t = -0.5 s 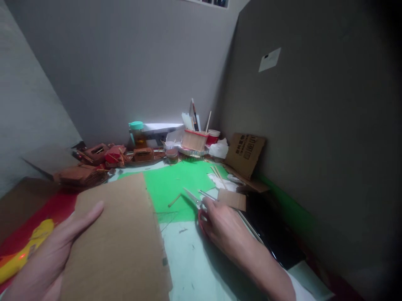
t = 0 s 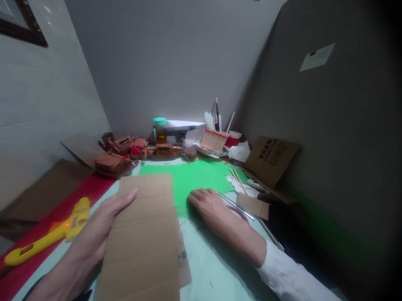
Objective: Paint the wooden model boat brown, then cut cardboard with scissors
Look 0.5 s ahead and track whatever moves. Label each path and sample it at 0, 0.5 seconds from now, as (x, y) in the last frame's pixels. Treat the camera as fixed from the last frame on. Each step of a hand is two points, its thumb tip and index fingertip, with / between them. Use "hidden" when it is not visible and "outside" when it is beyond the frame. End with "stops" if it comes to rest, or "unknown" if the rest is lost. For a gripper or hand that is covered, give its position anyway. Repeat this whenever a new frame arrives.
right hand: (193, 209)/(192, 202) (212, 223)/(210, 231)

